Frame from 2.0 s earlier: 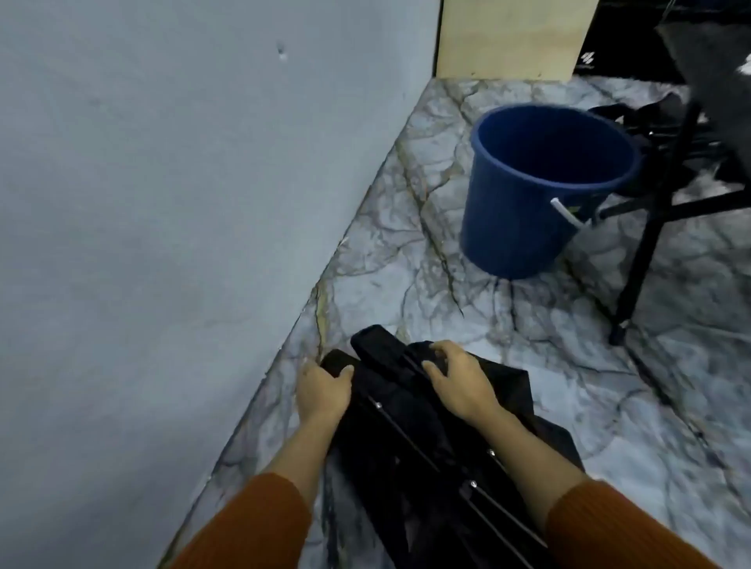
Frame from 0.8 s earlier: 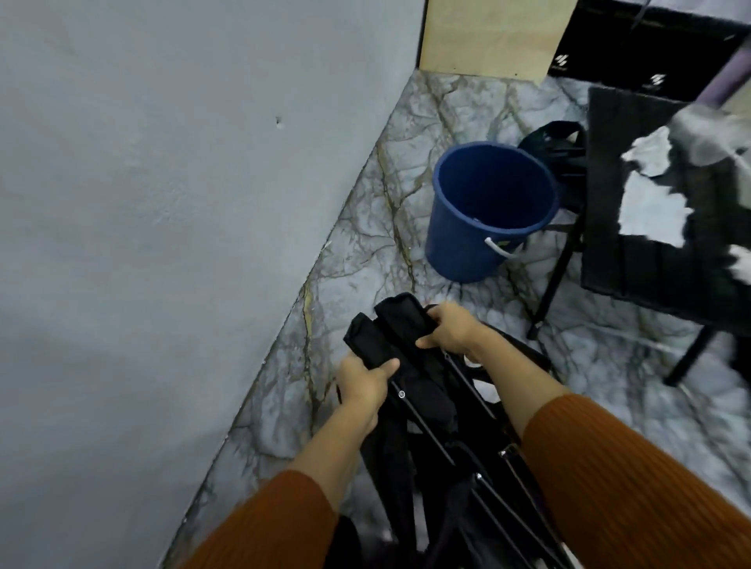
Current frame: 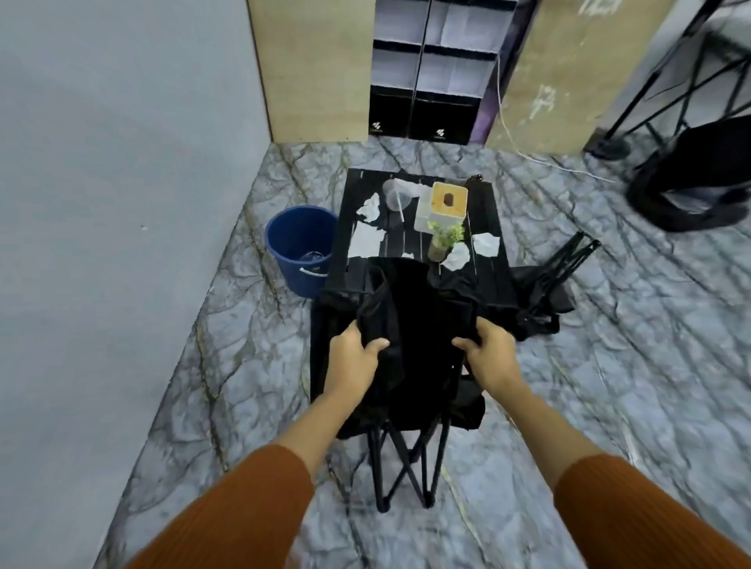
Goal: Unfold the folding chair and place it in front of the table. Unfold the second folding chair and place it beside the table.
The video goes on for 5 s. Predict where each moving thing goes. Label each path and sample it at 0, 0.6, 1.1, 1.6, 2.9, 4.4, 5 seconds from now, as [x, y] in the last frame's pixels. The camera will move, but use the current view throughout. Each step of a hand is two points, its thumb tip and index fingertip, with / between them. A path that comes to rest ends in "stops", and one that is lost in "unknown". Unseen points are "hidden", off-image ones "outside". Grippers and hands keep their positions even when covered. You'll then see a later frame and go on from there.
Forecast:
black folding camping chair: [405, 370] [426, 376] [420, 383] [418, 388] [331, 495] stops
left hand: [384, 336]/[370, 322] [345, 421]/[331, 401] [342, 447]/[329, 425] [336, 465]/[332, 445] outside outside [717, 85]/[691, 79]
right hand: [460, 339]/[457, 334] [600, 454]/[605, 433] [607, 480]/[605, 464] [591, 492]/[587, 479] outside outside [746, 78]/[736, 67]

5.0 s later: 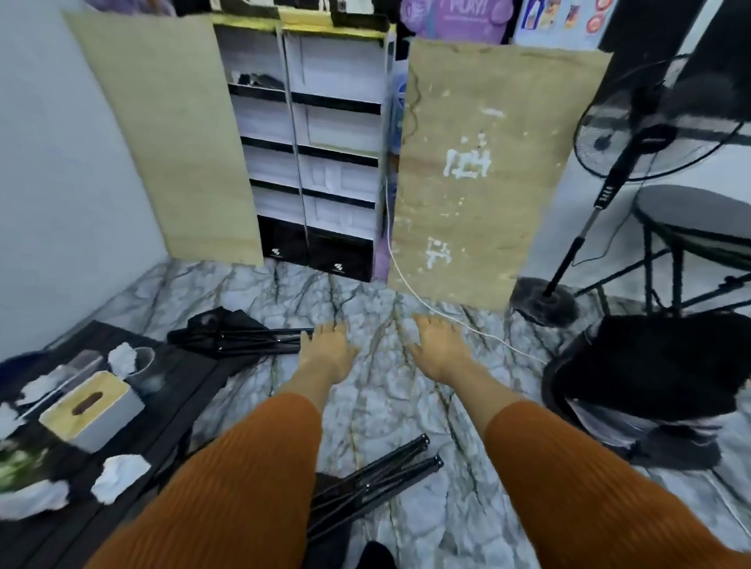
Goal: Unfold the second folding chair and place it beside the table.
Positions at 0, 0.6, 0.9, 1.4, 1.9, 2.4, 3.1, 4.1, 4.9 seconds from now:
black folding camping chair: [346, 499] [346, 499] [346, 499] [302, 530] [291, 539] [306, 521] [316, 458] [302, 494] [262, 489]
left hand: [357, 343]/[341, 322] [176, 430]/[142, 435] [182, 552]/outside outside outside [228, 568]/[221, 568] [286, 452]/[277, 452] outside [365, 380]/[333, 381]
right hand: [408, 341]/[418, 315] [241, 370]/[226, 353] [231, 444]/[217, 434] [240, 522]/[237, 517] [222, 554]/[213, 548] [223, 532]/[211, 531] [293, 399]/[288, 399] [398, 373]/[392, 380] [420, 325]/[406, 311]

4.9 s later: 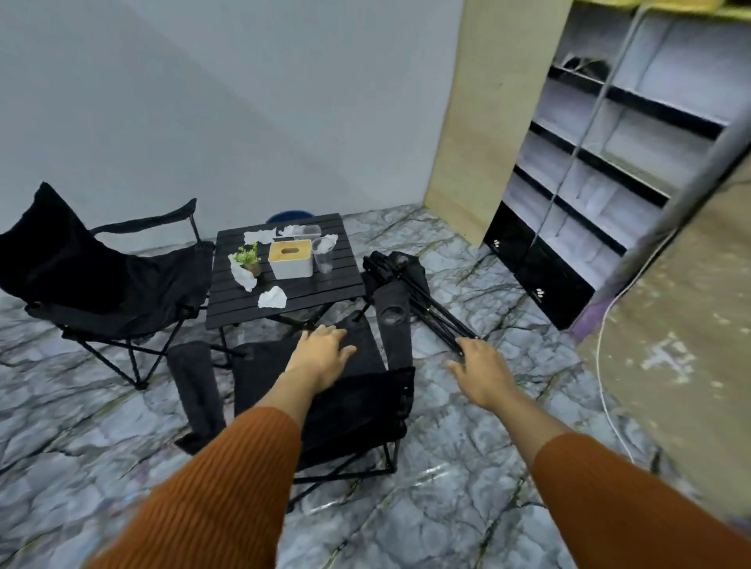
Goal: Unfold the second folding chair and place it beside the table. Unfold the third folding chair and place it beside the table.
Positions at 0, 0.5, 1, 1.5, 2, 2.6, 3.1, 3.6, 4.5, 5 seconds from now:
black folding camping chair: [420, 297] [420, 297] [420, 297] [420, 297] [420, 297] [420, 297] [420, 297] [420, 297] [395, 290] [399, 269]
left hand: [353, 345]/[342, 328] [484, 321]/[470, 299] [568, 243]/[550, 231] [563, 184]/[547, 178] [533, 149]/[517, 146] [462, 151]/[446, 151] [396, 145]/[382, 148] [382, 199]/[382, 205] [369, 268]/[372, 271] [374, 243]/[374, 246]
right hand: [450, 357]/[459, 338] [519, 331]/[534, 312] [596, 248]/[602, 236] [588, 188]/[591, 180] [553, 145]/[552, 140] [484, 139]/[476, 137] [412, 131]/[402, 131] [393, 182]/[390, 184] [378, 257]/[379, 259] [384, 234]/[383, 233]

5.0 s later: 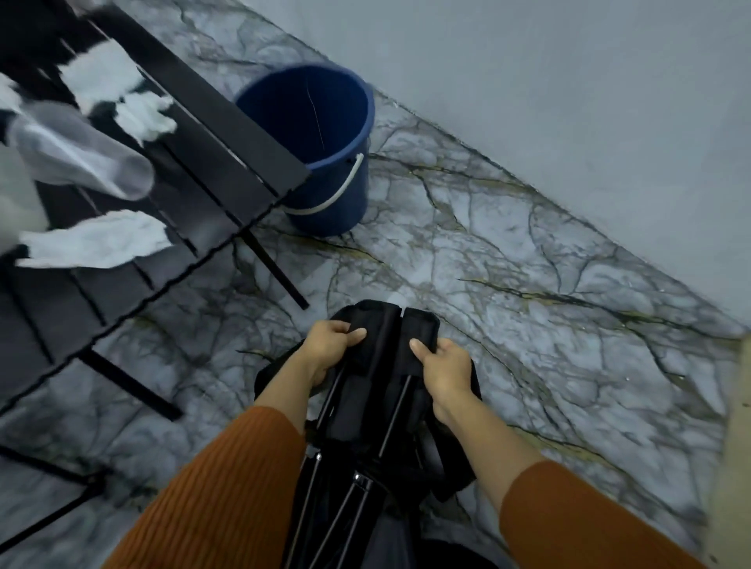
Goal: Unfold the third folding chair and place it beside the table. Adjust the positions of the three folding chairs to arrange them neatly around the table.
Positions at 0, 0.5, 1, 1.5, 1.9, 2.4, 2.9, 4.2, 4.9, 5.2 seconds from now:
black folding camping chair: [370, 434] outside hidden hidden hidden hidden hidden outside stops
left hand: [366, 333]/[364, 335] outside/[46, 325] unknown

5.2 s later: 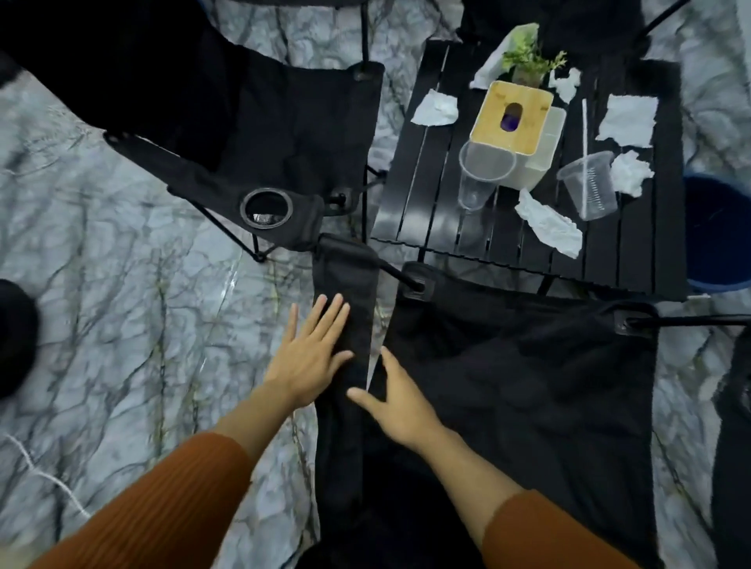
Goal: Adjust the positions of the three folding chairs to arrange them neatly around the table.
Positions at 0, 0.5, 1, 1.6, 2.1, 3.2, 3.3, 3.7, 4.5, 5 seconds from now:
black folding camping chair: [505, 434] [505, 434] [505, 434] [523, 475] [525, 488] hidden hidden hidden hidden hidden
left hand: [350, 348]/[343, 304] [342, 386]/[335, 344] [395, 420]/[385, 409] outside outside outside outside outside outside outside
right hand: [347, 392]/[381, 342] [344, 461]/[342, 415] [520, 548]/[520, 497] outside outside outside outside outside outside outside

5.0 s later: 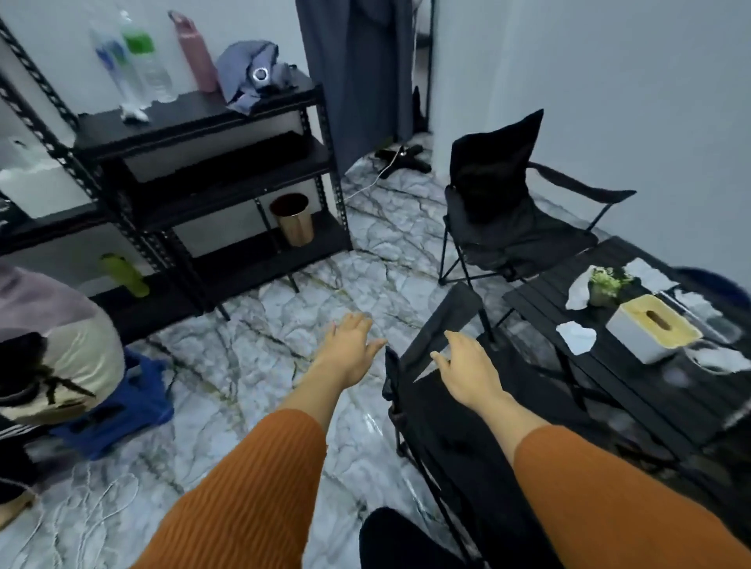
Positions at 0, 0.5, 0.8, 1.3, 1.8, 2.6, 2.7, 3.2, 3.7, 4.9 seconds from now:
black folding camping chair: [469, 434] [469, 434] [469, 434] [494, 444] [505, 423] stops
left hand: [383, 337]/[369, 315] [420, 330]/[422, 311] [407, 384]/[429, 346] [384, 348]/[396, 356] [402, 317]/[414, 326] [474, 302]/[489, 303] [504, 312]/[516, 305] [499, 407]/[521, 384] [494, 415]/[513, 397] [466, 323]/[475, 304]
right hand: [435, 351]/[449, 332] [468, 375]/[491, 364] [467, 445]/[517, 448] outside outside/[571, 543] [577, 418]/[576, 428] [582, 394]/[586, 399] [524, 434]/[557, 429] [507, 436]/[540, 436] [430, 335]/[441, 329]

